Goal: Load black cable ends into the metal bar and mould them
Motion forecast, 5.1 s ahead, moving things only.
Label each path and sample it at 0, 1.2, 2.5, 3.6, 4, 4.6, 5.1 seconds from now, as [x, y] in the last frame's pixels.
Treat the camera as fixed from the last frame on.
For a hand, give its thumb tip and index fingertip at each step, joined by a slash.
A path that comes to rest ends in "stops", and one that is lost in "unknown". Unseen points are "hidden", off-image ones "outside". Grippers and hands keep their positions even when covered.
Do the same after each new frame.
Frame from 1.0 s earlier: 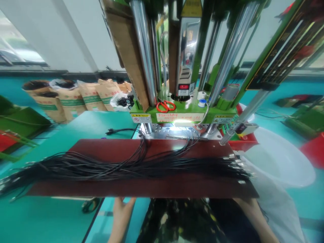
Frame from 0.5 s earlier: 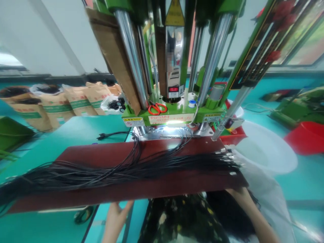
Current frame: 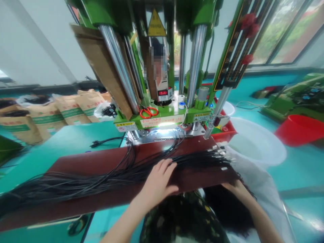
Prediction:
metal cable-holder bar: [166, 139] [166, 139] [166, 139] [175, 138] [179, 140] [201, 154] [198, 152]
bunch of black cables with metal plugs: hidden [188, 159] [212, 192] [185, 184] [182, 185] [194, 188] [194, 190]
left hand: [176, 188]/[176, 166] [182, 165]/[178, 167] [219, 195]/[215, 190] [187, 160]/[187, 166] [186, 162]/[185, 167] [209, 170]/[205, 171] [203, 167]/[202, 172]
right hand: [222, 180]/[219, 175] [217, 148]/[210, 139] [206, 174]/[200, 176] [189, 139]/[185, 133] [193, 146]/[191, 145] [210, 161]/[203, 159] [208, 165]/[203, 159]

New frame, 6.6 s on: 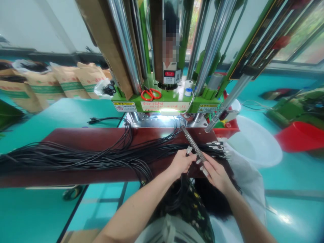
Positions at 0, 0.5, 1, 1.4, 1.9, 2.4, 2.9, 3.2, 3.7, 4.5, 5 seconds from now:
metal cable-holder bar: [196, 149] [198, 148] [195, 148] [194, 148] [193, 151] [192, 151] [191, 151] [189, 152] [188, 146] [179, 138] [179, 138]
bunch of black cables with metal plugs: [184, 179] [183, 178] [183, 176] [183, 176] [183, 175] [184, 174] [184, 172] [184, 173] [189, 172] [188, 157] [188, 157]
left hand: [201, 154]/[194, 158] [189, 144]/[185, 149] [193, 149]/[190, 156] [182, 141]/[183, 148] [188, 147]/[182, 153] [179, 141]/[178, 149] [180, 142]/[178, 152] [180, 143]/[178, 152] [185, 157]/[179, 153] [159, 135]/[160, 135] [160, 132]/[160, 132]
right hand: [204, 160]/[200, 153] [206, 158]/[203, 153] [204, 160]/[200, 153] [204, 160]/[200, 153] [203, 162]/[198, 155] [203, 161]/[198, 155] [204, 162]/[198, 156] [201, 165]/[196, 156] [208, 153]/[201, 147] [192, 130]/[187, 130] [189, 132]/[185, 132]

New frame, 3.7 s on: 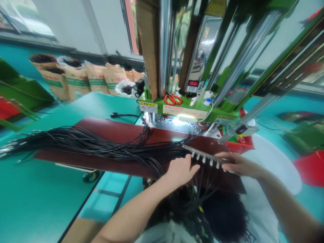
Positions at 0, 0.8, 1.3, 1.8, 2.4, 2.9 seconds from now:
metal cable-holder bar: [204, 154] [194, 145] stops
bunch of black cables with metal plugs: [200, 181] [199, 166] stops
left hand: [198, 165]/[191, 160] [174, 139]/[174, 139] stops
right hand: [222, 165]/[214, 158] [205, 140]/[200, 138] [202, 141]/[197, 140] stops

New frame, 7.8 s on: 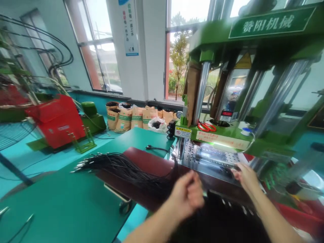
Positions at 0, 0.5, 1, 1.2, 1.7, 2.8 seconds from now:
metal cable-holder bar: hidden hidden [232, 201] [230, 200] [228, 184] [221, 177]
bunch of black cables with metal plugs: hidden hidden [241, 234] [240, 238] [238, 224] [223, 196]
bunch of black cables with moulded plugs: [190, 189] [149, 147] [160, 150] stops
metal cable-holder bar: [223, 164] [220, 176] stops
left hand: [194, 172]/[194, 181] [143, 137]/[142, 137] [158, 145]/[156, 148] [177, 157]/[177, 158] outside/[235, 229] [223, 182]/[219, 184]

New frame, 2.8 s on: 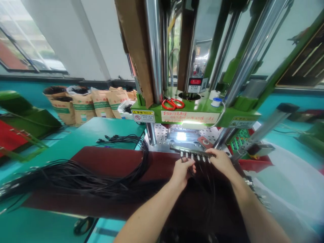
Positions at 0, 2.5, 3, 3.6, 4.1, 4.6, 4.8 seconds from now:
bunch of black cables with metal plugs: [196, 170] [187, 146] [187, 153] [192, 149] [193, 149] stops
left hand: [196, 161]/[192, 162] [185, 143]/[183, 137] [150, 187]/[153, 168] [181, 152]/[179, 141] [178, 133]/[175, 130] stops

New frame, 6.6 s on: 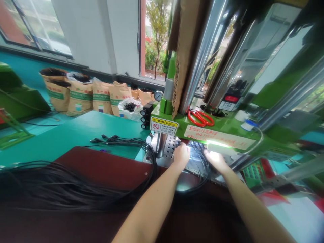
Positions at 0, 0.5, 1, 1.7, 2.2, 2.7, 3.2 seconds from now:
left hand: [186, 148]/[185, 144] [192, 146]/[189, 144] [189, 149]/[189, 147] [199, 151]/[196, 148] [196, 147]/[196, 144] [204, 155]/[202, 148] [194, 151]/[194, 143]

